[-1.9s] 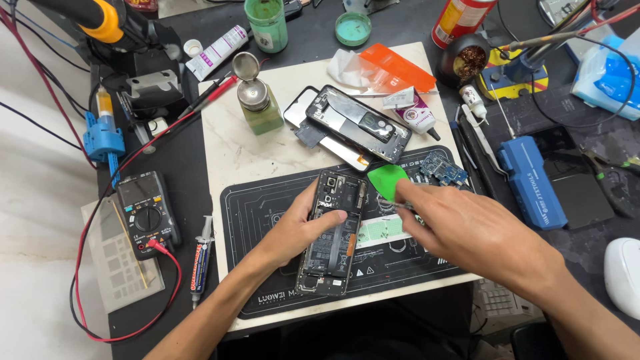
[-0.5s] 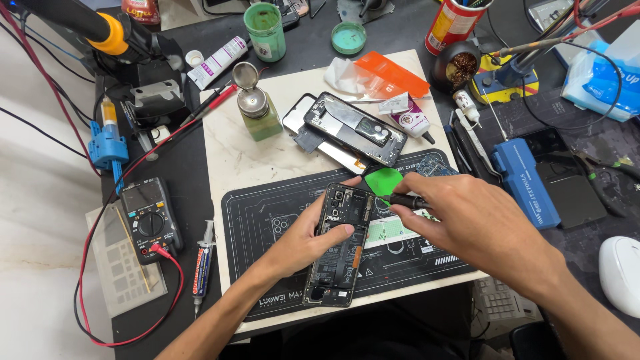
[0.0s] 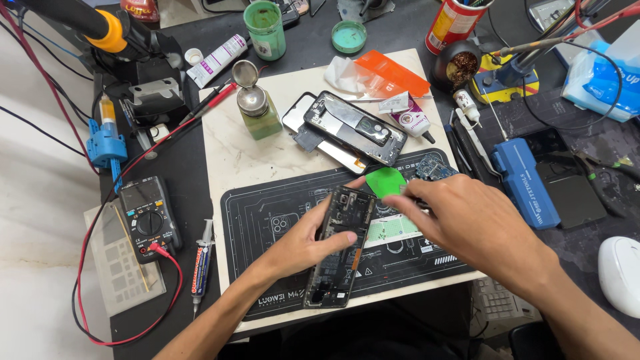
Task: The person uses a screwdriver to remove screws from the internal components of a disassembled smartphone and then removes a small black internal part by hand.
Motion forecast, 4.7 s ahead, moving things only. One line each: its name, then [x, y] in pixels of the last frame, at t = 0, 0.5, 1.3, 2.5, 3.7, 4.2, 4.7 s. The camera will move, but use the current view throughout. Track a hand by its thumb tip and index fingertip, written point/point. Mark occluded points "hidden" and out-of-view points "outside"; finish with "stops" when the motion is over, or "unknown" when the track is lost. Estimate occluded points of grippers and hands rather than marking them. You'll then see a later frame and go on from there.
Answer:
opened smartphone with exposed battery: [339, 248] [332, 256] [331, 256] [329, 248] [331, 253] [330, 259] [331, 260]
black precision screwdriver: [420, 204] [414, 207] [404, 212] hidden hidden hidden hidden
left hand: [354, 239]/[360, 181] [347, 248]/[358, 185] [343, 250]/[359, 185] [337, 241]/[350, 180] [341, 247]/[355, 202] [344, 251]/[357, 202] [346, 252]/[362, 202]
right hand: [395, 204]/[409, 199] [399, 217]/[412, 202] [391, 225]/[400, 189] [392, 237]/[389, 224] [391, 207]/[411, 210] [391, 222]/[413, 212] [393, 221]/[412, 209]

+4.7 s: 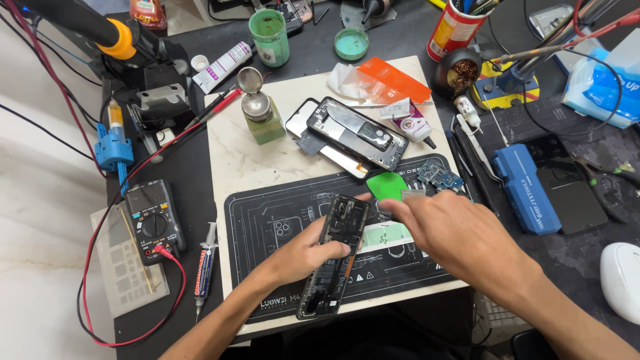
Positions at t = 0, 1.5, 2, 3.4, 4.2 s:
opened smartphone with exposed battery: [333, 258] [329, 242] [332, 245] [333, 260] [333, 260]
small black motherboard cover: [348, 215] [337, 199] [343, 203] [351, 220] [352, 221]
left hand: [348, 250]/[363, 201] [337, 231]/[349, 188] [339, 236]/[355, 191] [346, 255]/[362, 193] [348, 256]/[366, 191]
right hand: [394, 219]/[413, 207] [397, 232]/[394, 219] [422, 219]/[398, 178] [385, 228]/[395, 194] [384, 230]/[396, 200]

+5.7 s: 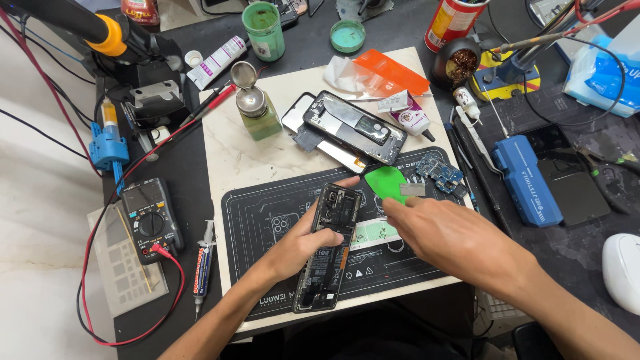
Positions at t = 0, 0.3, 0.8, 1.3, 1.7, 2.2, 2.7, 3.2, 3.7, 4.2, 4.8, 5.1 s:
opened smartphone with exposed battery: [328, 248] [329, 248] [329, 251] [330, 259] [331, 263] [332, 266] [331, 266] [330, 266] [327, 255] stops
black precision screwdriver: hidden hidden hidden [389, 213] [396, 218] [404, 224] [393, 228] [370, 214] hidden hidden [383, 223] [376, 220]
small black motherboard cover: [340, 205] [342, 204] [344, 208] [348, 216] [350, 221] [351, 224] [351, 225] [350, 225] [344, 211] stops
left hand: [337, 241]/[351, 181] [337, 241]/[353, 181] [339, 242]/[354, 184] [342, 253]/[362, 195] [343, 258]/[364, 196] [344, 261]/[366, 197] [344, 263]/[368, 197] [344, 261]/[368, 195] [339, 250]/[360, 189] stops
right hand: [397, 232]/[391, 209] [393, 237]/[387, 222] [394, 224]/[377, 180] [374, 228]/[373, 196] [377, 211]/[395, 217] [381, 226]/[399, 213] [379, 242]/[392, 199] [382, 236]/[387, 200] [395, 233]/[395, 204] [394, 234]/[388, 222] [384, 240]/[370, 200] [368, 236]/[361, 204]

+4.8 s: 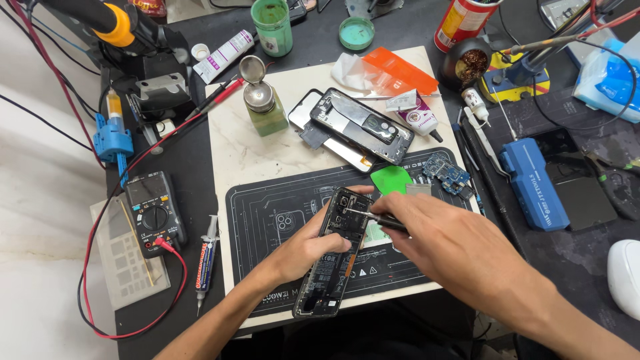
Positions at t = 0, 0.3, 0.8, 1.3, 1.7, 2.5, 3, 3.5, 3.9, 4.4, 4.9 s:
black precision screwdriver: [390, 222] [384, 220] [384, 220] [397, 232] [395, 232] [395, 219] [441, 190] [474, 169] stops
small black motherboard cover: [350, 210] [349, 213] [349, 214] [355, 221] [355, 221] [344, 205] [334, 195] [337, 200] [345, 205] [348, 204] [350, 209]
left hand: [344, 246]/[365, 191] [343, 250]/[367, 192] [343, 251]/[368, 193] [349, 258]/[372, 197] [349, 257]/[372, 196] [343, 243]/[361, 182] [332, 232]/[348, 175] [336, 238]/[351, 175] [347, 248]/[361, 178] [345, 242]/[354, 214] [348, 246]/[357, 207]
right hand: [390, 240]/[378, 199] [375, 235]/[368, 203] [375, 236]/[372, 205] [385, 241]/[395, 200] [380, 247]/[396, 205] [395, 233]/[392, 204] [404, 226]/[402, 219] [454, 156]/[460, 133] [450, 152]/[466, 130] [365, 229]/[358, 177] [362, 236]/[360, 184]

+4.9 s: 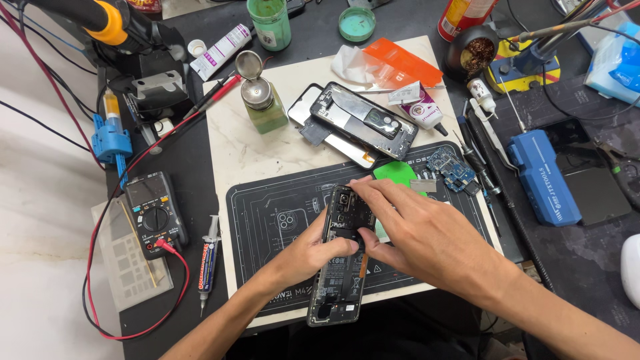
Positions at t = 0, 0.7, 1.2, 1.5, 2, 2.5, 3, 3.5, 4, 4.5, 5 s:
opened smartphone with exposed battery: [340, 256] [339, 256] [340, 257] [338, 254] [337, 255] [336, 254] [339, 253] [341, 257] [339, 253] [336, 251] [326, 276]
small black motherboard cover: [350, 208] [352, 209] [348, 209] [346, 206] [345, 204] [344, 201] [348, 201] [360, 207] [382, 199] [409, 168] [371, 182]
left hand: [350, 246]/[358, 206] [350, 246]/[359, 204] [353, 246]/[366, 188] [345, 238]/[363, 206] [330, 211]/[356, 227] [332, 205]/[361, 221] [336, 212]/[365, 189] [342, 215]/[370, 226] [334, 211]/[368, 203] [322, 209]/[368, 210] [302, 239]/[352, 237]
right hand: [363, 236]/[360, 183] [362, 239]/[363, 186] [363, 239]/[364, 185] [366, 237]/[363, 187] [371, 238]/[360, 189] [377, 240]/[350, 215] [384, 244]/[351, 213] [396, 248]/[350, 216] [388, 241]/[373, 208] [421, 169]/[416, 154] [389, 188]/[392, 173]

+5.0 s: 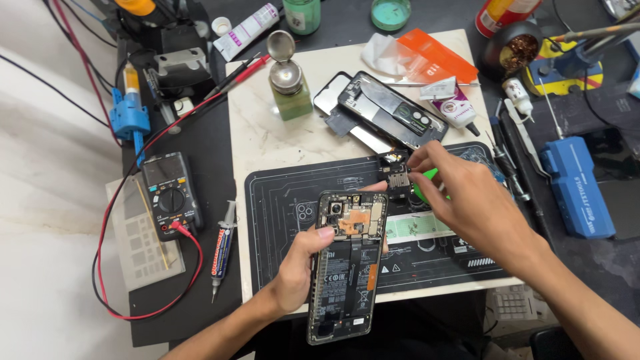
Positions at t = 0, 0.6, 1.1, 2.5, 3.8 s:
opened smartphone with exposed battery: [346, 267] [330, 282] [316, 307] [330, 299] [327, 288]
left hand: [324, 227]/[373, 229] [304, 258]/[341, 214] [286, 288]/[340, 220] [309, 271]/[344, 223] [299, 257]/[345, 249]
right hand: [415, 182]/[419, 167] [376, 266]/[359, 244] [364, 293]/[350, 270] [351, 284]/[352, 261] [361, 269]/[352, 246]

